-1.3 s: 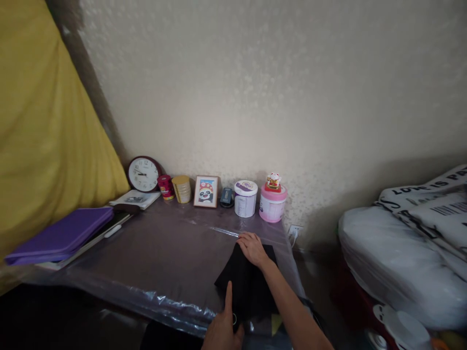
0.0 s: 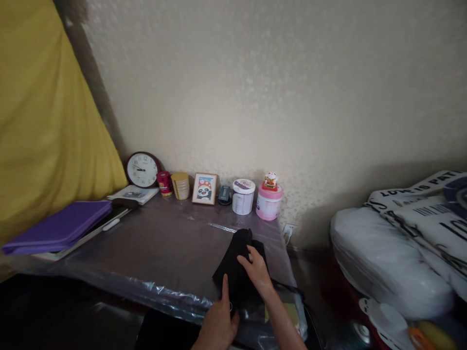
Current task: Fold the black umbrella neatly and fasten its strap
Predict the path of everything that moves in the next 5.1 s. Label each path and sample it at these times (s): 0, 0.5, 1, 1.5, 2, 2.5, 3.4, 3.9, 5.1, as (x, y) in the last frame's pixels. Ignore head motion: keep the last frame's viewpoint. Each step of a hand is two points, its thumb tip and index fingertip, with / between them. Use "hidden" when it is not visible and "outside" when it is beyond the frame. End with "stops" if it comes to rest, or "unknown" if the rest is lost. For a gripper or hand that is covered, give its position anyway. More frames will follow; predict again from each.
black folding umbrella: (238, 268) (238, 269) (238, 269) (238, 267) (237, 268) (238, 269) (237, 268) (237, 269) (247, 272)
left hand: (235, 311)/(224, 277) (234, 309)/(223, 277) (235, 314)/(234, 280) (233, 313)/(231, 283) (234, 309)/(226, 275) (235, 307)/(223, 274) (232, 303)/(220, 272) (233, 308)/(223, 276) (236, 320)/(240, 287)
right hand: (241, 255)/(242, 245) (229, 260)/(231, 249) (227, 263)/(227, 252) (229, 274)/(222, 273) (237, 248)/(232, 243) (261, 239)/(259, 236) (265, 256)/(263, 257) (237, 249)/(246, 241) (241, 251)/(258, 242)

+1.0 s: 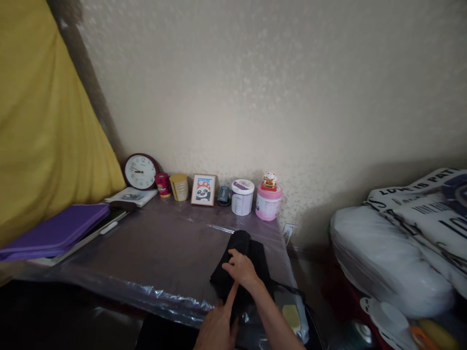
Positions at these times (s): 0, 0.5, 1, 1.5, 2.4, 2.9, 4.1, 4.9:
black folding umbrella: (238, 271) (238, 269) (237, 270) (238, 270) (236, 270) (237, 271) (247, 274) (256, 286)
left hand: (235, 317)/(233, 282) (233, 316)/(231, 285) (234, 311)/(225, 277) (235, 310)/(223, 276) (232, 306)/(220, 275) (233, 311)/(223, 278) (236, 323)/(239, 289) (255, 332)/(260, 334)
right hand: (226, 265)/(226, 254) (228, 276)/(221, 275) (237, 250)/(231, 245) (261, 240)/(258, 237) (265, 256)/(263, 258) (236, 251)/(246, 242) (241, 252)/(257, 243) (262, 257)/(262, 251)

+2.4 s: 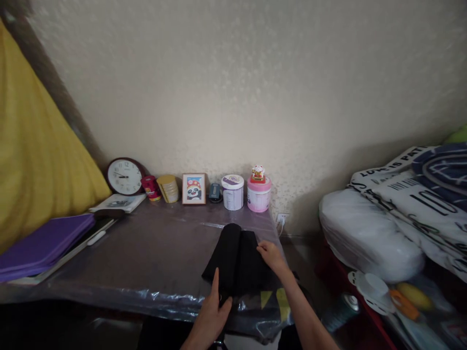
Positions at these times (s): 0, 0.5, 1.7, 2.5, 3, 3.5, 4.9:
black folding umbrella: (231, 262) (232, 263) (241, 265) (250, 274) (245, 265) (246, 260) (240, 269)
left hand: (229, 296)/(215, 269) (230, 300)/(218, 272) (234, 311)/(235, 280) (250, 316)/(257, 318) (259, 319)/(251, 298) (246, 343)/(254, 317) (247, 317)/(243, 303)
right hand: (259, 246)/(256, 248) (230, 244)/(239, 235) (235, 245)/(251, 234) (254, 247)/(255, 242) (246, 249)/(254, 235) (252, 244)/(254, 232) (238, 251)/(246, 238)

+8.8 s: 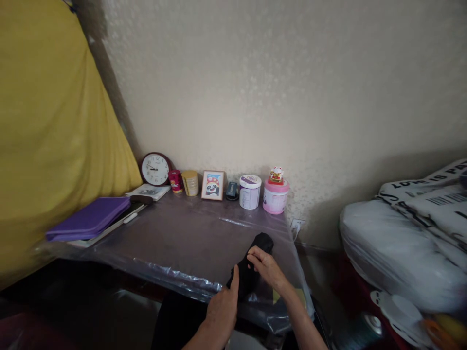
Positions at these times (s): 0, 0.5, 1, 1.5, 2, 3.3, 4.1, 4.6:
black folding umbrella: (250, 266) (249, 267) (249, 269) (248, 267) (248, 265) (249, 265) (245, 262) (240, 258)
left hand: (229, 297)/(235, 268) (229, 302)/(235, 268) (231, 310)/(229, 273) (232, 311)/(239, 274) (230, 313)/(238, 274) (232, 303)/(234, 272) (228, 288)/(226, 262) (218, 284)/(216, 256)
right hand: (250, 255)/(249, 262) (249, 256)/(246, 258) (264, 248)/(262, 251) (249, 257)/(241, 251) (249, 258)/(240, 252) (280, 261)/(277, 260) stops

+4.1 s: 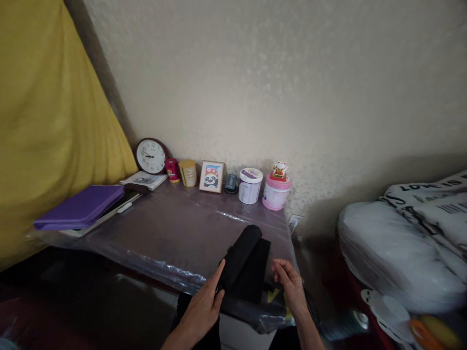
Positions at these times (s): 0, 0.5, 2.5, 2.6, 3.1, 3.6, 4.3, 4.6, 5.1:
black folding umbrella: (242, 262) (236, 257) (237, 244) (237, 245) (238, 247) (247, 258) (245, 258) (247, 259) (248, 261)
left hand: (223, 288)/(223, 261) (213, 282)/(212, 253) (234, 274)/(230, 261) (235, 274)/(224, 256) unknown
right hand: (276, 265)/(273, 262) (277, 265)/(273, 263) (256, 252)/(254, 253) (256, 259)/(257, 265) (290, 276)/(283, 275) (299, 265)/(292, 263) (251, 241)/(239, 234) (248, 229)/(242, 229) (242, 236)/(239, 236)

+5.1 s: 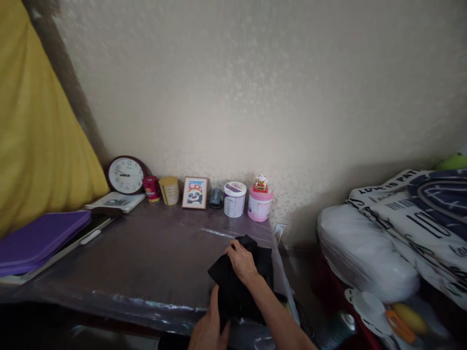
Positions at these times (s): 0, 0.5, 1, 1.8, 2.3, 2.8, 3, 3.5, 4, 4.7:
left hand: (224, 320)/(217, 285) (222, 324)/(228, 286) (221, 324)/(222, 283) unknown
right hand: (229, 252)/(226, 253) (230, 257)/(225, 254) (234, 279)/(230, 265) (264, 242)/(262, 239) (274, 275)/(274, 268) unknown

